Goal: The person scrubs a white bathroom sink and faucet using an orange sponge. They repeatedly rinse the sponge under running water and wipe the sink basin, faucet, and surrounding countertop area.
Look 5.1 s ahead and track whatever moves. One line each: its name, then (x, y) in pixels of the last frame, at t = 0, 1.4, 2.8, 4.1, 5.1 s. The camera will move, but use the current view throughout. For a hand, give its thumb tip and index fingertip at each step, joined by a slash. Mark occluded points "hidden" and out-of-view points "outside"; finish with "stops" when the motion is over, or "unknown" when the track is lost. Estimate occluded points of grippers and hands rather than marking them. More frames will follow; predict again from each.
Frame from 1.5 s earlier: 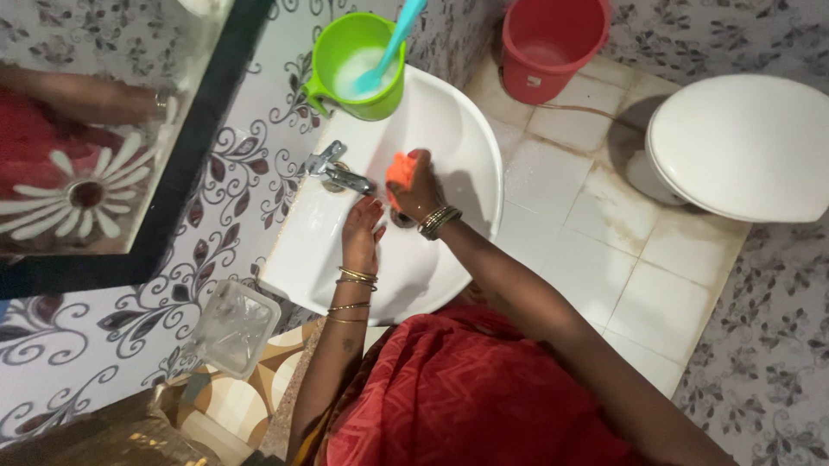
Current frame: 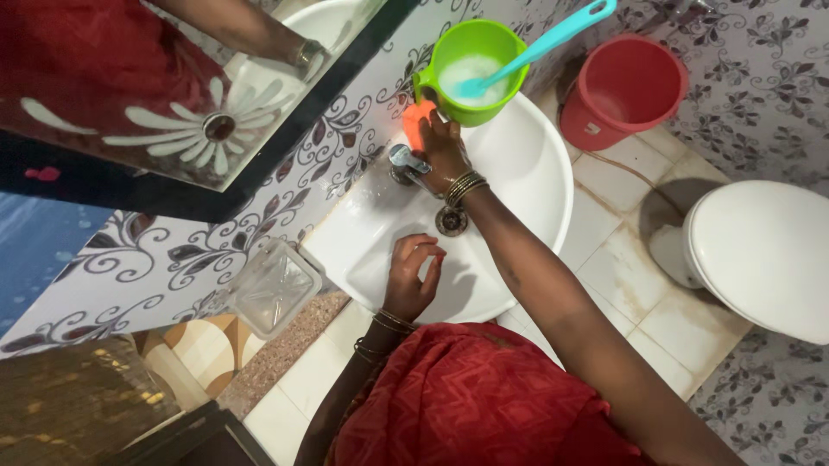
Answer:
orange sponge cloth: (416, 124) (374, 154) (310, 242) (365, 251) (537, 164)
left hand: (437, 258)/(438, 253) (379, 269)/(384, 266) (391, 279)/(395, 275) (344, 277)/(362, 282) (424, 270)/(425, 274)
right hand: (415, 162)/(418, 124) (372, 197)/(372, 160) (321, 264)/(307, 254) (367, 287)/(359, 265) (520, 199)/(526, 183)

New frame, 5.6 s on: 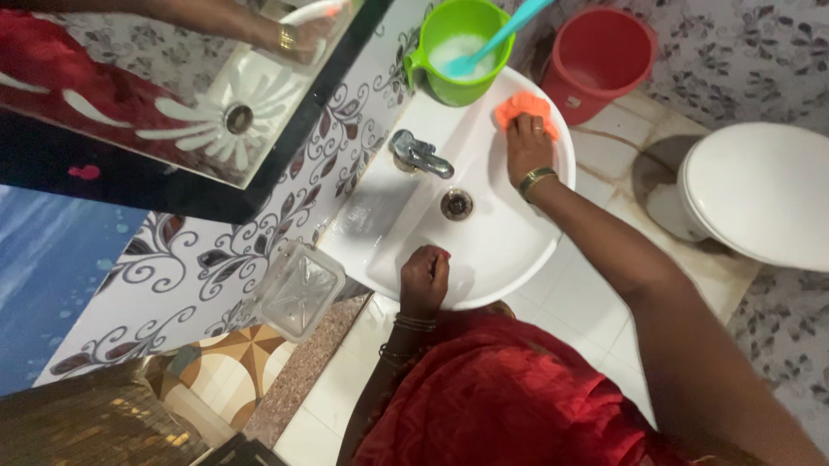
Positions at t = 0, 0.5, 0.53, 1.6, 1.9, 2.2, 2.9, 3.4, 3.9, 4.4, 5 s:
orange sponge cloth: (525, 113) (497, 129) (497, 124) (488, 244) (497, 176) (478, 200) (463, 134) (502, 66) (503, 71) (504, 75) (492, 103)
green mug with turquoise brush: (462, 53) (462, 53) (462, 53) (462, 53) (462, 53) (462, 53) (462, 60) outside (478, 19) (464, 36) (469, 42)
left hand: (441, 256)/(444, 258) (440, 253)/(441, 255) (440, 253)/(441, 255) (437, 247)/(439, 249) (437, 250)/(440, 253) (434, 254)/(437, 257) (449, 77)/(421, 76) (467, 30)/(452, 25) (458, 52)/(443, 45) (455, 71)/(445, 70) (465, 71)/(439, 73)
right hand: (515, 150)/(514, 130) (493, 162)/(483, 140) (490, 160)/(483, 135) (486, 242)/(474, 232) (487, 194)/(484, 177) (471, 208)/(471, 193) (451, 145)/(445, 122) (491, 85)/(486, 54) (436, 124)/(433, 100) (494, 111)/(483, 85) (478, 122)/(494, 104)

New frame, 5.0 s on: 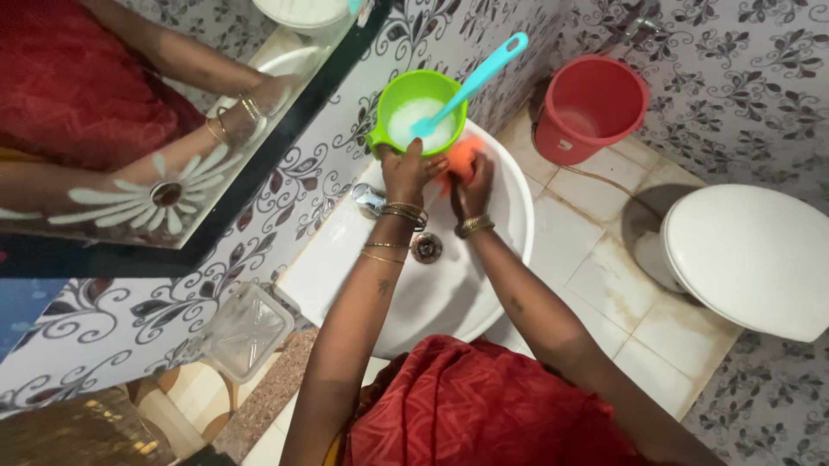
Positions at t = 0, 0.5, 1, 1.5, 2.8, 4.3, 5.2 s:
orange sponge cloth: (460, 158) (416, 196) (387, 175) (401, 204) (401, 233) (354, 202) (396, 207)
left hand: (419, 140)/(400, 137) (423, 198)/(409, 179) (402, 269)/(406, 271) (397, 268)/(400, 270) stops
right hand: (446, 175)/(462, 159) (405, 212)/(416, 188) (389, 190)/(382, 173) (409, 210)/(385, 197) (398, 235)/(392, 222) (372, 223)/(353, 216) (380, 206)/(387, 207)

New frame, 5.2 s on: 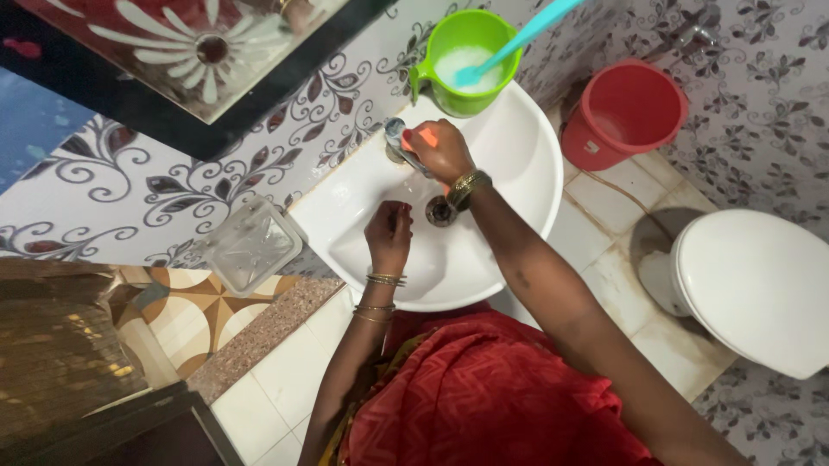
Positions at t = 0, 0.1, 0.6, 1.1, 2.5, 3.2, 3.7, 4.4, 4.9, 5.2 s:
orange sponge cloth: (422, 140) (424, 144) (497, 119) (523, 208) (400, 249) (363, 141) (327, 183) (313, 204) (390, 143) (387, 155)
left hand: (405, 207)/(408, 211) (405, 206)/(408, 210) (404, 207)/(407, 212) (402, 208)/(406, 210) (385, 226)/(389, 225) (375, 235)/(380, 235) (364, 242)/(370, 241) (347, 246)/(368, 256) stops
right hand: (406, 135)/(412, 139) (408, 137)/(413, 152) (497, 125)/(495, 116) (489, 201)/(491, 191) (395, 242)/(397, 236) (357, 176)/(357, 135) (334, 199)/(322, 187) (324, 220)/(305, 208) (367, 162)/(375, 145) (387, 180)/(381, 154)

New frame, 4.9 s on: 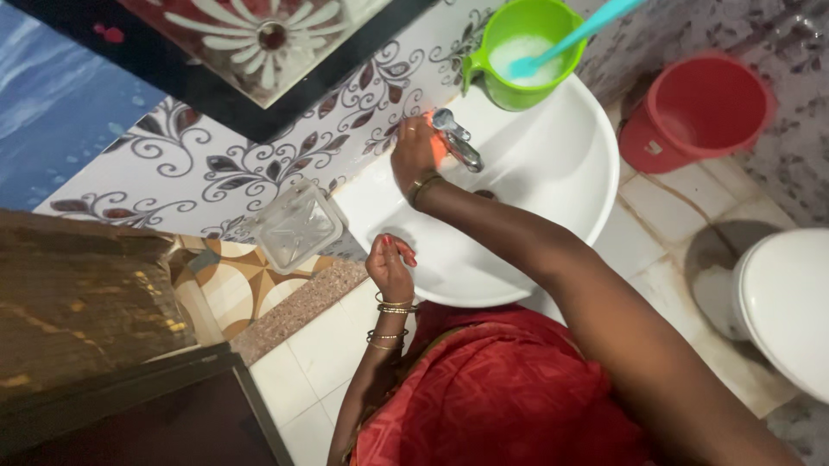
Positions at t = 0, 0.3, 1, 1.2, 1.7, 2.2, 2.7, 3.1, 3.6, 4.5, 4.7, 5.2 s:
orange sponge cloth: (433, 140) (429, 152) (431, 192) (403, 119) (329, 148) (370, 112) (419, 76) (415, 119) (435, 179) (469, 197) (470, 184) (468, 201)
left hand: (386, 238)/(403, 250) (387, 238)/(403, 252) (388, 235)/(402, 248) (386, 235)/(402, 249) (384, 234)/(400, 247) (385, 231)/(401, 244) (386, 232)/(402, 246) (386, 233)/(401, 246) (395, 235)/(402, 252) (466, 141)/(448, 167) (465, 133)/(448, 161) (451, 122)/(470, 122)
right hand: (408, 157)/(417, 140) (426, 176)/(423, 150) (443, 198)/(431, 187) (413, 136)/(410, 115) (349, 171)/(317, 159) (377, 145)/(368, 114) (393, 108)/(398, 68) (396, 158)/(387, 133) (444, 221)/(437, 219) (457, 179)/(472, 164) (460, 180)/(476, 165) (458, 185)/(472, 174)

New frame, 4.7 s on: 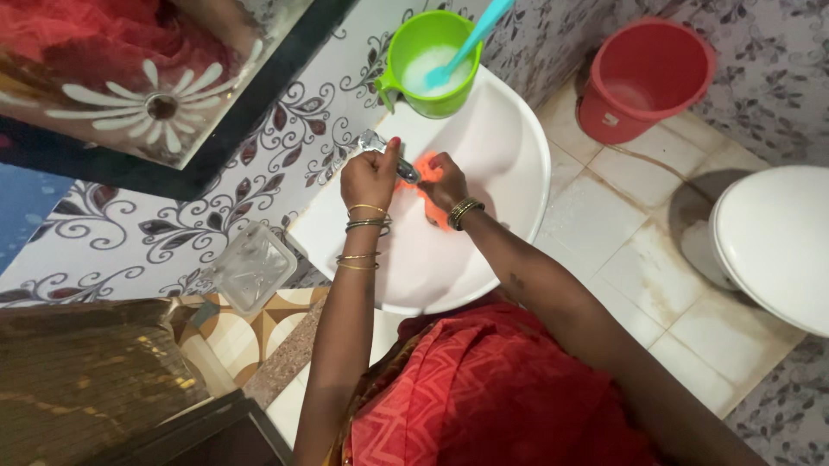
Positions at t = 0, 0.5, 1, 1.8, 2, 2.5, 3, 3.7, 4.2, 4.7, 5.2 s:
orange sponge cloth: (430, 188) (431, 205) (420, 201) (424, 184) (425, 179) (428, 168) (416, 194) (420, 190) (425, 190) (424, 204) (428, 223)
chrome faucet handle: (372, 142) (378, 142) (385, 130) (385, 130) (385, 130) (385, 130) (385, 130) (379, 125) (383, 137) stops
left hand: (397, 145)/(390, 175) (392, 135)/(411, 130) (401, 209)/(417, 209) (421, 170)/(439, 163) (424, 166)/(435, 164) (437, 176)/(434, 178) (406, 179)/(405, 171) (424, 139)/(411, 137) (407, 209)/(410, 207) (413, 213)/(427, 214) (404, 211)/(423, 207)
right hand: (419, 186)/(432, 169) (418, 192)/(429, 178) (427, 171)/(426, 169) (420, 179)/(426, 166) (420, 180)/(427, 171) (439, 157)/(419, 164) (414, 169)/(414, 167) (412, 183)/(413, 171) (422, 166)/(417, 173) (419, 182)/(421, 202) (432, 248)/(425, 208)

